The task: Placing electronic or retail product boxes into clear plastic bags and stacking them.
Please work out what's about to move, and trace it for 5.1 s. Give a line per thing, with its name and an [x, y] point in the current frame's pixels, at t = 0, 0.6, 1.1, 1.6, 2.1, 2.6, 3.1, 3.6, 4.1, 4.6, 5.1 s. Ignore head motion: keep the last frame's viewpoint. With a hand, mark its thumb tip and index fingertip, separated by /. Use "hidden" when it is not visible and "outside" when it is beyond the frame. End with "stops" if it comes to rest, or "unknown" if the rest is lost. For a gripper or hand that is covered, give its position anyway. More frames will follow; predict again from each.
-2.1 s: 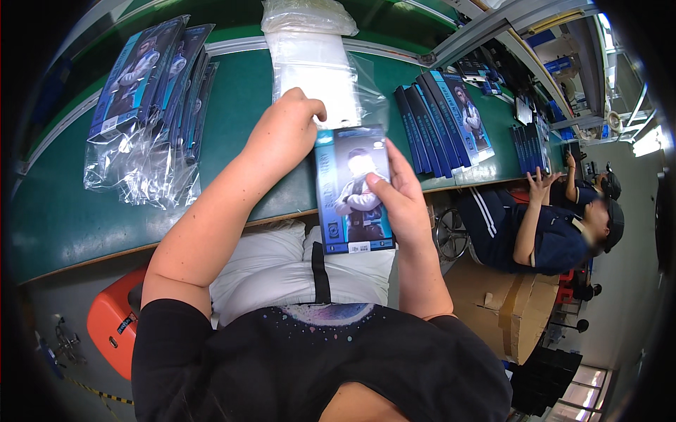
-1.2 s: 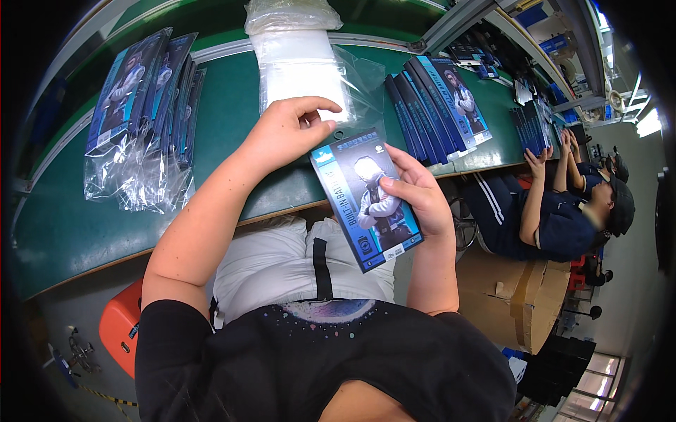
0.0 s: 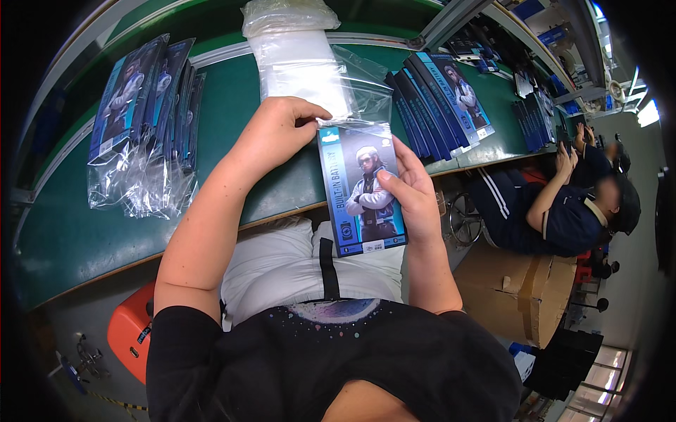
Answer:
blue battery box: [361, 188] [386, 189] [452, 241] [405, 210] [411, 209] [416, 209] [421, 211] [449, 251] [389, 207] [367, 188] [334, 171]
clear plastic bag: [357, 93] [381, 104] [476, 216] [438, 210] [429, 208] [434, 199] [419, 198] [419, 198] hidden hidden hidden
left hand: [314, 126]/[326, 116] [335, 161]/[357, 132] [317, 148]/[327, 132] [339, 189]/[349, 163] [335, 200]/[335, 175] [335, 200]/[335, 175] [338, 191]/[342, 170] [288, 125]/[300, 114] [311, 125]/[304, 119] [304, 112]/[298, 107] [294, 117]/[292, 108]
right hand: [383, 172]/[385, 136] [406, 182]/[407, 149] [458, 240]/[459, 236] [414, 210]/[417, 209] [398, 180]/[395, 179] [414, 195]/[407, 192] [428, 206]/[422, 205] [457, 238]/[431, 219] [412, 187]/[370, 165] [392, 168]/[350, 146] [351, 141]/[319, 120]

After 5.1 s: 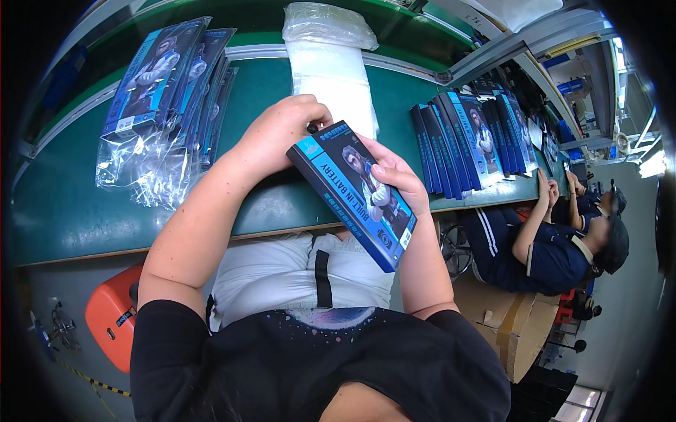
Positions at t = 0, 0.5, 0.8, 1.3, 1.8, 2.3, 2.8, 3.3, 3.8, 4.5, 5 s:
blue battery box: [354, 195] [396, 213] [393, 216] [353, 200] [358, 202] [356, 211] [353, 220] [363, 204] [358, 213] [360, 206] [370, 199]
clear plastic bag: hidden hidden [333, 113] [332, 106] [333, 104] [321, 103] [330, 112] [349, 113] [353, 114] [357, 113] [380, 125]
left hand: [323, 134]/[323, 124] [330, 152]/[332, 135] [330, 140]/[330, 135] [328, 140]/[328, 132] [330, 151]/[330, 144] [326, 137]/[328, 130] [334, 134]/[328, 129] [320, 134]/[324, 130] [343, 146]/[332, 137] [318, 143]/[326, 135] [342, 167]/[360, 143]
right hand: [377, 170]/[346, 141] [414, 186]/[378, 161] [412, 191]/[379, 167] [377, 172]/[348, 148] [381, 178]/[349, 151] [373, 192]/[366, 157] [374, 192]/[354, 163] [382, 183]/[378, 151] [378, 194]/[371, 157] [383, 191]/[389, 155] [391, 191]/[399, 175]

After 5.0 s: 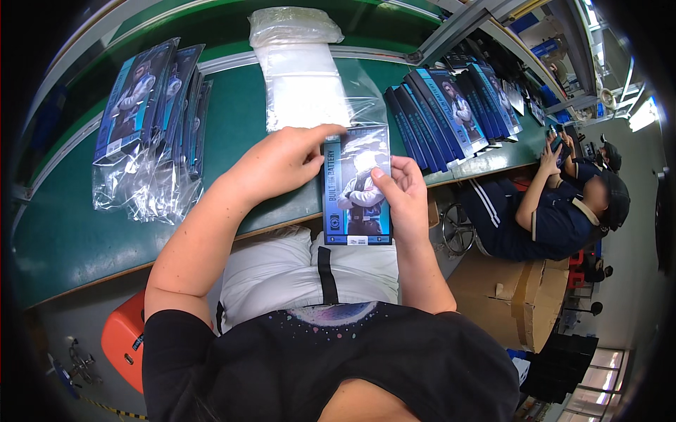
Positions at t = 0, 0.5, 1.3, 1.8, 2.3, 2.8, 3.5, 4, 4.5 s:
blue battery box: [357, 185] [316, 177] [350, 161] [99, 64] [144, 91] [129, 134] [63, 171] stops
clear plastic bag: [354, 111] [288, 132] [344, 172] [99, 64] [141, 114] [130, 160] [65, 195] stops
stack of bagged blue boxes: [151, 127] [151, 127] [151, 127] [151, 127] [151, 127] [138, 167] [93, 188] stops
blue battery box: [454, 109] [454, 109] [454, 109] [454, 109] [454, 109] [454, 109] [454, 109] [442, 94] [397, 164]
left hand: [322, 157]/[337, 131] [305, 138]/[318, 138] [291, 214]/[303, 182] [81, 138]/[60, 103] [115, 63]/[91, 79] [115, 101]/[136, 109] [35, 153]/[52, 151] [278, 142]/[292, 128] [289, 124]/[298, 113]
right hand: [375, 173]/[381, 157] [354, 236]/[365, 167] [355, 229]/[349, 208] [380, 158]/[370, 148] [235, 128]/[247, 97] [148, 69]/[149, 101] [167, 140]/[180, 128] [428, 108]/[462, 84] [410, 147]/[360, 151]

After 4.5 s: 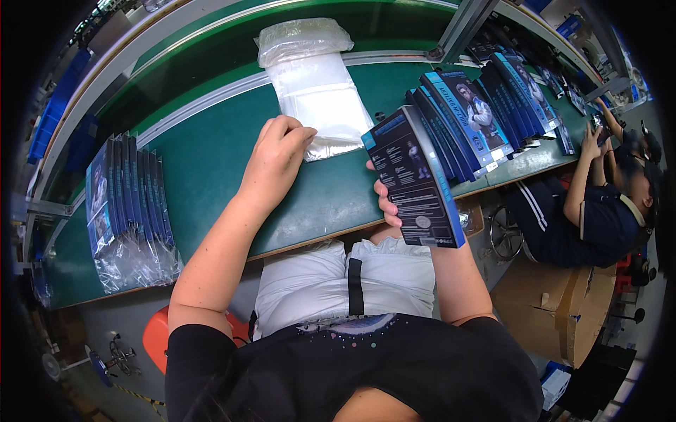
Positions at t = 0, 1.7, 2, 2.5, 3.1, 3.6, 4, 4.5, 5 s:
blue battery box: [414, 177] [345, 209] [326, 226] [304, 199] [354, 218] [88, 205] [88, 211] stops
clear plastic bag: [325, 116] [320, 120] [297, 153] [289, 160] [344, 228] [92, 223] [94, 232] stops
blue battery box: [470, 116] [470, 116] [470, 116] [470, 116] [470, 116] [470, 116] [470, 116] [456, 142] [350, 187]
left hand: [304, 142]/[312, 131] [285, 179]/[301, 164] [264, 165]/[288, 156] [298, 198]/[318, 185] [291, 244]/[312, 215] [95, 214]/[80, 193] [190, 172]/[183, 152] [303, 150]/[309, 140] [300, 145]/[308, 134]
right hand: [430, 156]/[377, 165] [354, 180]/[353, 153] [342, 210]/[351, 198] [342, 258]/[362, 160] [293, 317]/[269, 300] [420, 194]/[411, 184] [453, 103]/[479, 81] [481, 135]/[444, 102] [362, 164]/[334, 146]

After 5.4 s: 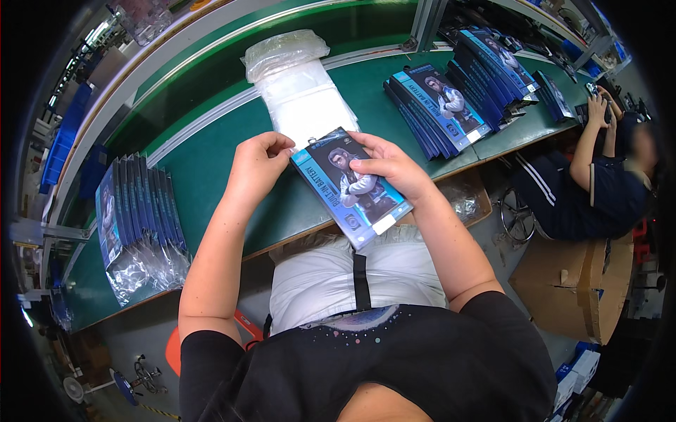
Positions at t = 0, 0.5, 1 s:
blue battery box: [351, 188] [344, 193] [302, 205]
clear plastic bag: [308, 111] [317, 129] [260, 165]
left hand: [287, 154]/[289, 145] [293, 174]/[292, 158] [262, 164]/[288, 157]
right hand: [352, 163]/[344, 137] [348, 177]/[358, 165] [351, 255]/[344, 172]

